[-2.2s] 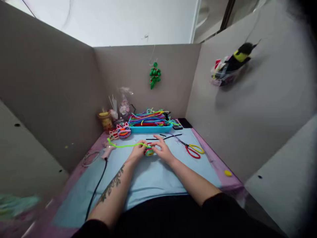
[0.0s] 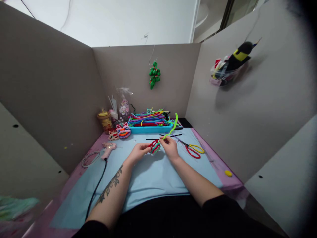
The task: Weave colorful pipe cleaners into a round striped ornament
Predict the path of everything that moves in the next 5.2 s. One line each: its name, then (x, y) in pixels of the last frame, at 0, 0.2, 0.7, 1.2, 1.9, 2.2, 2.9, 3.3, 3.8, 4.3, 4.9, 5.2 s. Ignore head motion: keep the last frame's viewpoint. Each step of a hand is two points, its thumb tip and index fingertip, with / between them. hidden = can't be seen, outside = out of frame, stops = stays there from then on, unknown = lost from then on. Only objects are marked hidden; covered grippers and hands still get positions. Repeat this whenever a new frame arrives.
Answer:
round striped pipe cleaner ornament: (155, 147) (154, 147) (151, 144) (152, 145) (152, 144) (152, 143) (153, 148) (148, 140) (141, 136) (141, 135) (141, 137) (147, 139)
lime green pipe cleaner: (171, 131) (167, 142) (148, 161) (147, 161) (151, 168) (148, 168) (143, 168) (145, 163) (146, 159) (148, 156) (147, 149) (150, 146)
left hand: (152, 149)/(154, 147) (153, 149)/(154, 147) (151, 146)/(151, 145) (152, 147)/(151, 145) (150, 145)/(150, 144) (151, 146)/(149, 144) (151, 150)/(148, 146) (146, 142)/(144, 139) (141, 139)/(138, 139) (140, 139)/(135, 137) (143, 140)/(140, 139) (148, 142)/(146, 141)
right hand: (160, 140)/(160, 139) (162, 140)/(161, 138) (151, 152)/(146, 151) (154, 147)/(154, 144) (148, 156)/(145, 155) (150, 156)/(144, 155) (155, 145)/(157, 148) (157, 142)/(157, 141) (145, 158)/(148, 158) (151, 158)/(145, 158) (150, 153)/(149, 154) (151, 149)/(151, 152)

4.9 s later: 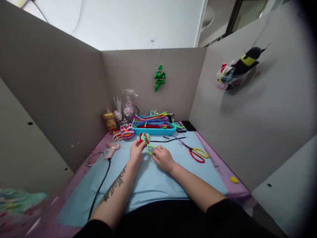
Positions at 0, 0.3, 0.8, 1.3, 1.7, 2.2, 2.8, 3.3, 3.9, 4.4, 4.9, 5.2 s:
round striped pipe cleaner ornament: (145, 139) (151, 141) (153, 141) (154, 143) (155, 145) (165, 156) (156, 148) (156, 152) (153, 156) (153, 154) (153, 152) (153, 150)
lime green pipe cleaner: (150, 151) (153, 148) (154, 143) (156, 144) (159, 144) (168, 144) (166, 141) (162, 145) (161, 153) (159, 150) (156, 148) (156, 147)
left hand: (146, 141)/(144, 140) (152, 144)/(149, 142) (154, 144)/(151, 143) (153, 149)/(153, 148) (154, 152)/(155, 151) (163, 161)/(163, 161) (156, 148)/(153, 147) (155, 148)/(156, 147) (154, 147)/(154, 149) (153, 146)/(153, 148) (153, 148)/(153, 147) (151, 146)/(150, 144)
right hand: (153, 154)/(152, 156) (154, 151)/(154, 154) (154, 149)/(154, 153) (157, 147)/(154, 144) (159, 147)/(156, 147) (175, 134)/(173, 135) (175, 135)/(174, 136) (161, 146)/(160, 145) (157, 152)/(159, 154) (157, 150)/(158, 153) (158, 150)/(158, 147) (158, 150)/(158, 150)

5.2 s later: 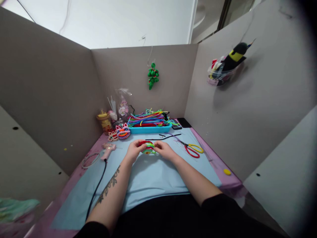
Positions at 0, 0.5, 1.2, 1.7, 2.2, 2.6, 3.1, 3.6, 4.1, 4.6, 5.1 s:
lime green pipe cleaner: (152, 145) (155, 145) (158, 140) (156, 140) (160, 144) (160, 150) (158, 150) (160, 151) (160, 145) (159, 146) (160, 151)
right hand: (154, 149)/(154, 148) (160, 146)/(159, 147) (161, 141)/(161, 136) (153, 146)/(152, 143) (154, 145)/(153, 144) (151, 151)/(151, 147) (149, 152)/(148, 146) (150, 152)/(149, 148) (153, 148)/(153, 142) (152, 148)/(152, 146) (151, 149)/(152, 150)

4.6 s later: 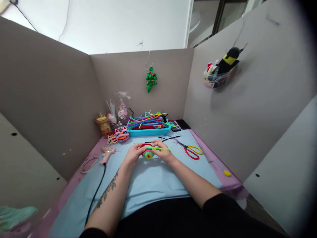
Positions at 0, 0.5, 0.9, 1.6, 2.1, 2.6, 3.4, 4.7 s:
lime green pipe cleaner: (158, 149) (160, 153) (159, 151) (157, 144) (157, 144) (159, 150) (164, 143) (158, 153)
left hand: (147, 148)/(146, 147) (149, 151)/(147, 149) (149, 151)/(147, 149) (146, 148)/(147, 147) (146, 147)/(145, 147) (149, 150)/(147, 149) (149, 149)/(150, 151) (152, 151)/(151, 153)
right hand: (152, 151)/(152, 148) (151, 152)/(152, 152) (151, 151)/(151, 152) (153, 150)/(152, 146) (152, 155)/(152, 150) (151, 152)/(151, 150) (156, 145)/(156, 146) (154, 149)/(153, 149)

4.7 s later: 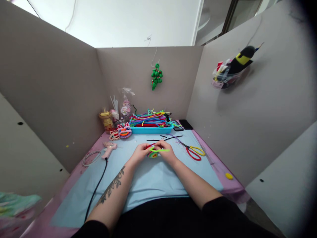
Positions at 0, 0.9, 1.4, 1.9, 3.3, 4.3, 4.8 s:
round striped pipe cleaner ornament: (153, 152) (154, 153) (155, 156) (155, 155) (155, 147) (152, 145) (152, 145)
lime green pipe cleaner: (159, 151) (154, 165) (152, 167) (148, 166) (154, 147) (149, 155) (152, 157)
left hand: (154, 148)/(153, 151) (155, 154)/(156, 153) (153, 156)/(156, 152) (150, 151)/(154, 152) (153, 151)/(156, 151) (151, 146)/(152, 146) (154, 149)/(155, 149)

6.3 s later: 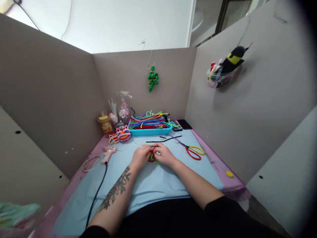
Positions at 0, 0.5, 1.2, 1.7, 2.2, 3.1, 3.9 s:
lime green pipe cleaner: (155, 160) (155, 149) (162, 148) (154, 147) (159, 143) stops
right hand: (155, 154)/(153, 156) (157, 148)/(156, 147) (162, 142)/(164, 143) (154, 148)/(152, 147) (155, 150)/(153, 148) (153, 150)/(154, 151) (154, 150)/(155, 152)

